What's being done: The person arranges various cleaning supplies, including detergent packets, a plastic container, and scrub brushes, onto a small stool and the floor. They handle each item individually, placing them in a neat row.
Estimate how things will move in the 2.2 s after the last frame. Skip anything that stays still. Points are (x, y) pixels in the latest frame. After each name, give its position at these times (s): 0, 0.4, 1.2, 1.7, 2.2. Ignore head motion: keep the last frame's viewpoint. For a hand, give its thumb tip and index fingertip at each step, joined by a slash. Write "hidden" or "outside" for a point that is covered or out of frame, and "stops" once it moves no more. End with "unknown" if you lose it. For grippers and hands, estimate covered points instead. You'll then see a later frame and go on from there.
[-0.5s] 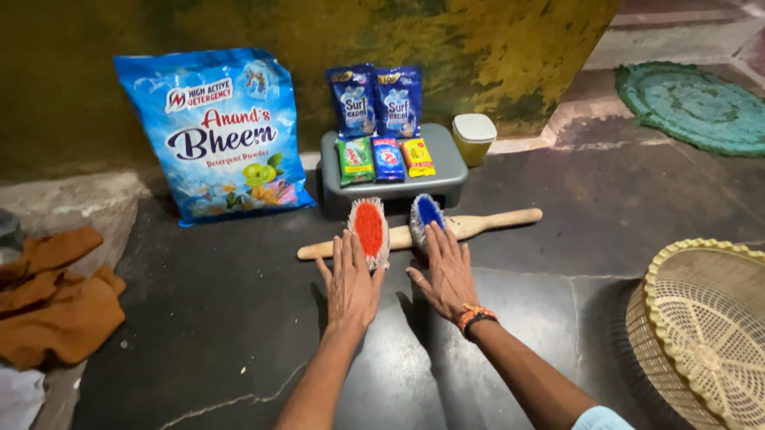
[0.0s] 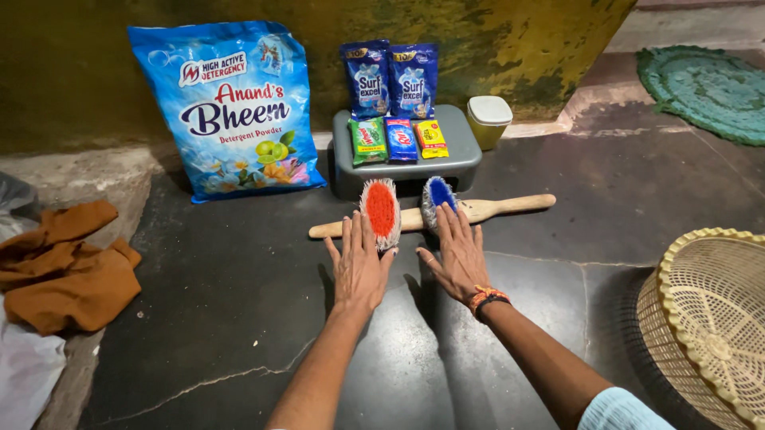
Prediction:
left hand: (395, 251)/(361, 215) (392, 254)/(360, 216) (399, 265)/(369, 228) stops
right hand: (419, 251)/(442, 207) (420, 252)/(443, 208) (420, 264)/(439, 221) (422, 270)/(441, 226) (421, 271)/(441, 227)

